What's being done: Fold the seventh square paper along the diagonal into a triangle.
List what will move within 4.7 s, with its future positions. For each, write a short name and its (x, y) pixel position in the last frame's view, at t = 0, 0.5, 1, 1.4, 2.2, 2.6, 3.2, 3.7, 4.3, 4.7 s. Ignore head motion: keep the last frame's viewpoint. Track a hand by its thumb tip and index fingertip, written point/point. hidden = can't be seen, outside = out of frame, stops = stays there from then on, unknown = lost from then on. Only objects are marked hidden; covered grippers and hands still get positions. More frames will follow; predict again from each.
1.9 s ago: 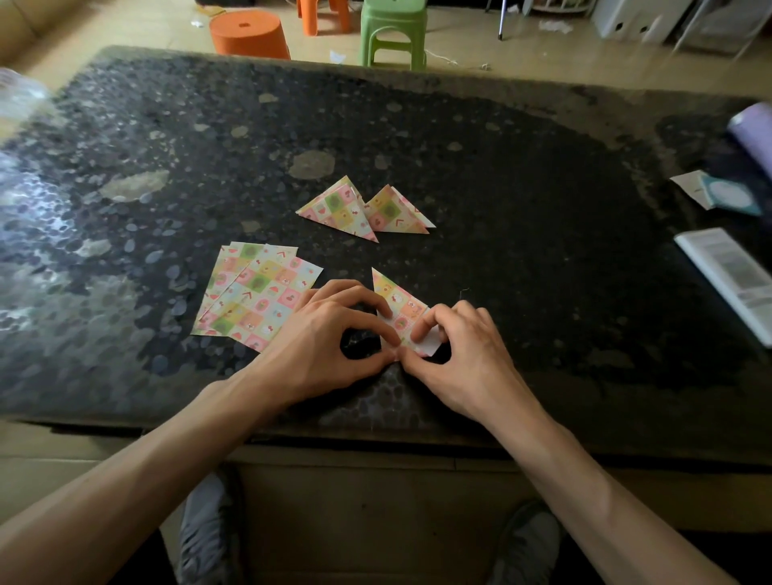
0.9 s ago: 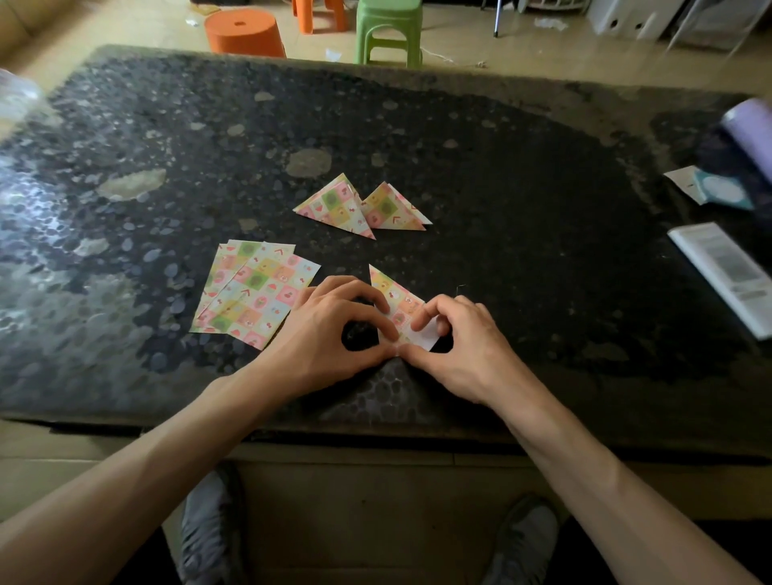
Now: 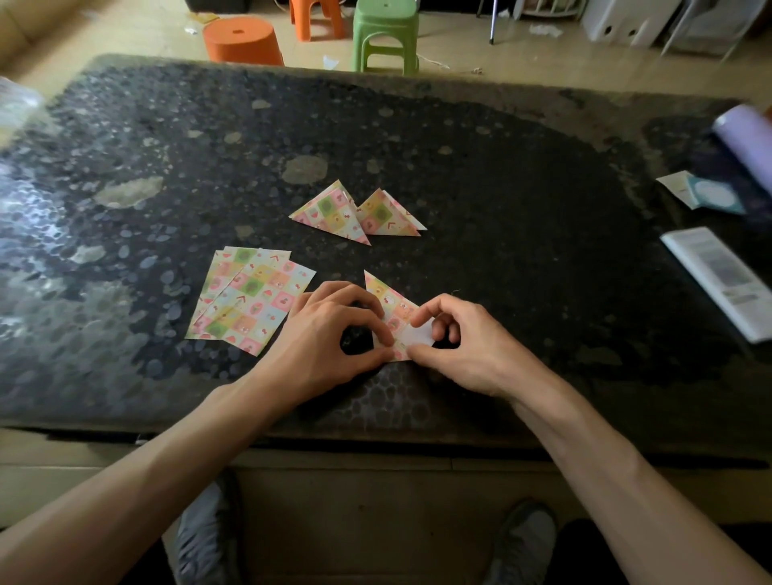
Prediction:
pink and green patterned origami paper: (398, 324) (397, 325) (397, 325) (399, 324) (398, 342) (386, 336) (390, 335) (386, 330) (389, 314) (385, 316)
left hand: (394, 353)/(388, 344) (385, 356)/(391, 342) (384, 357)/(392, 341) (383, 355)/(392, 312) (395, 338)/(404, 276) (358, 326)/(374, 242) (367, 362)/(378, 345) (372, 375)/(376, 350) (362, 340)/(371, 334) (365, 352)/(368, 347)
right hand: (404, 349)/(414, 325) (378, 350)/(407, 326) (411, 355)/(417, 323) (419, 326)/(426, 299) (399, 322)/(393, 311) (396, 353)/(393, 320) (380, 391)/(374, 351) (380, 358)/(390, 354) (388, 355)/(381, 336) (387, 354)/(382, 342)

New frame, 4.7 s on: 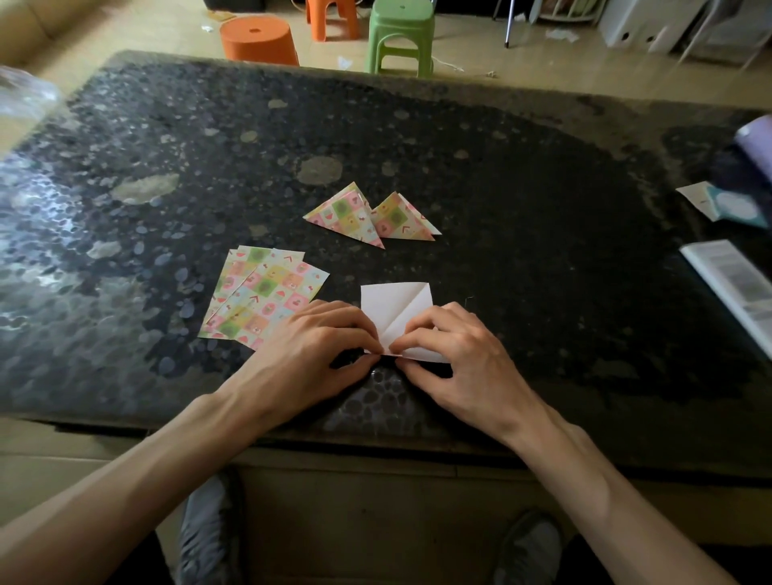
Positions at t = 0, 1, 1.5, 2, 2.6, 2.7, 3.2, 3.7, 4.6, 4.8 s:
left hand: (377, 357)/(380, 352) (379, 337)/(365, 339) (380, 343)/(367, 334) (384, 341)/(383, 328) (366, 336)/(389, 327) (358, 331)/(388, 327) (379, 338)/(387, 326) (380, 343)/(387, 327) stops
right hand: (400, 360)/(394, 347) (395, 318)/(407, 312) (400, 318)/(408, 313) (402, 318)/(407, 312) (393, 323)/(406, 321) (388, 327)/(407, 322) (377, 339)/(405, 319) (375, 343)/(402, 320) (392, 343)/(409, 307) (403, 344)/(411, 304)

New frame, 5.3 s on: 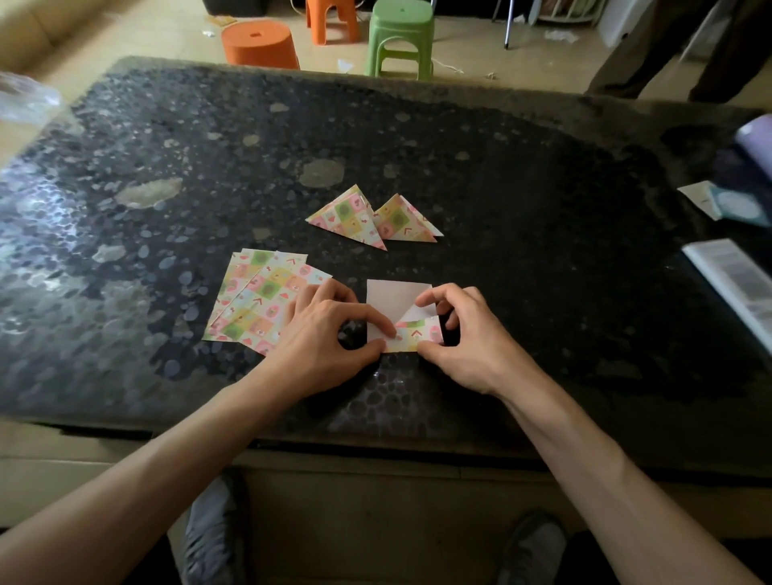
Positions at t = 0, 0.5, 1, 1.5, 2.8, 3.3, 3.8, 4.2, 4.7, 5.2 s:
pink and green patterned origami paper: (403, 317) (403, 317) (403, 317) (403, 319) (414, 336) (420, 332) (396, 342) (400, 353) (397, 344) (393, 339)
left hand: (389, 342)/(398, 331) (390, 342)/(398, 332) (389, 343)/(397, 330) (387, 344)/(395, 329) (374, 325)/(391, 318) (404, 337)/(403, 315) (382, 340)/(406, 325) (380, 336)/(409, 333) (381, 341)/(408, 338) (417, 346)/(415, 348)
right hand: (418, 344)/(416, 299) (432, 340)/(427, 297) (440, 346)/(427, 301) (392, 342)/(424, 292) (416, 315)/(418, 308) (432, 319)/(445, 280) (436, 328)/(421, 301) (437, 341)/(425, 333) (437, 347)/(431, 340) (433, 346)/(433, 342)

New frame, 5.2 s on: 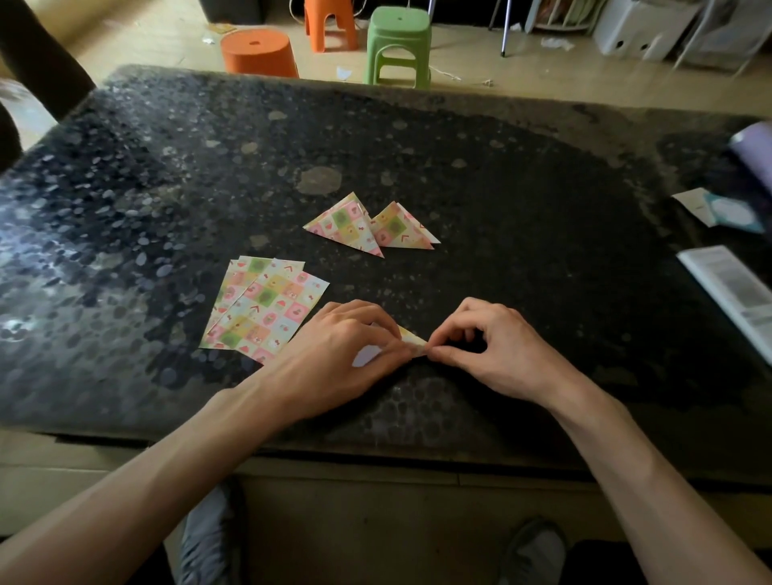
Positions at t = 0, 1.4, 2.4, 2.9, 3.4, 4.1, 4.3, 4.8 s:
left hand: (413, 353)/(411, 354) (399, 330)/(360, 340) (398, 331)/(386, 318) (398, 332)/(386, 317) (398, 331)/(388, 317) (404, 341)/(402, 327) (403, 347)/(401, 328) (404, 337)/(401, 328)
right hand: (429, 352)/(429, 349) (417, 337)/(429, 339) (413, 337)/(431, 338) (417, 337)/(430, 336) (412, 323)/(429, 330) (440, 332)/(429, 325) (427, 338)/(427, 328) (436, 342)/(428, 337)

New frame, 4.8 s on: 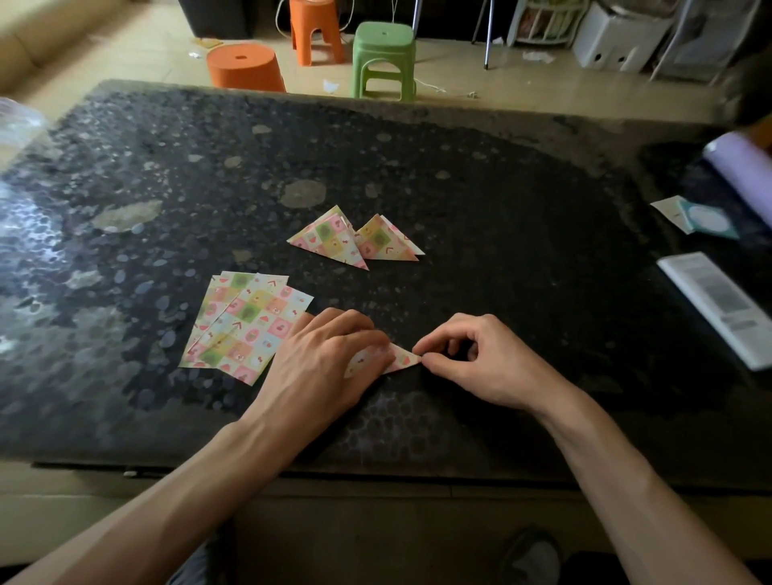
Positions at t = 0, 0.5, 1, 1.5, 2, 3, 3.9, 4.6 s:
left hand: (389, 351)/(387, 342) (390, 363)/(384, 343) (389, 362)/(383, 343) (388, 362)/(382, 344) (388, 362)/(382, 343) (388, 362)/(382, 343) (370, 366)/(385, 339) (372, 369)/(384, 339)
right hand: (421, 356)/(413, 351) (414, 357)/(415, 351) (416, 358)/(418, 347) (417, 357)/(416, 346) (405, 355)/(413, 349) (387, 357)/(409, 349) (384, 360)/(409, 346) (366, 362)/(404, 344)

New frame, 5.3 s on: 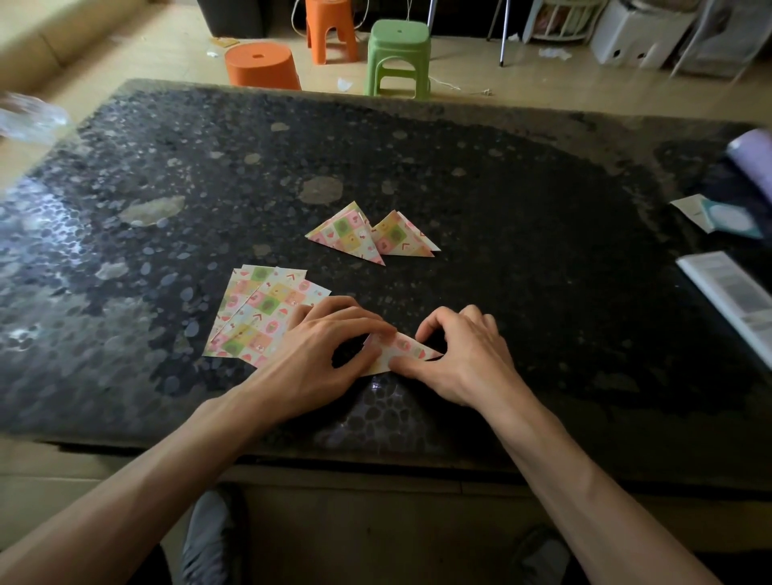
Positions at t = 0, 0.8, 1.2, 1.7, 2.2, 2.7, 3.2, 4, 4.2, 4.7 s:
pink and green patterned origami paper: (388, 352) (387, 353) (387, 351) (385, 352) (384, 351) (383, 352) (385, 351) (391, 335) (379, 301) (358, 263)
left hand: (380, 344)/(391, 327) (375, 370)/(394, 330) (367, 372)/(398, 319) (356, 376)/(398, 311) (358, 376)/(362, 365) (359, 378)/(361, 364) (357, 377)/(361, 363) (386, 354)/(388, 348) (359, 298)/(363, 294) (349, 278)/(332, 270)
right hand: (382, 356)/(417, 338) (384, 358)/(417, 337) (386, 358)/(418, 336) (384, 358)/(416, 335) (386, 356)/(404, 334) (347, 371)/(390, 352) (433, 353)/(437, 326) (396, 337)/(412, 327) (400, 321)/(416, 290) (364, 312)/(370, 306)

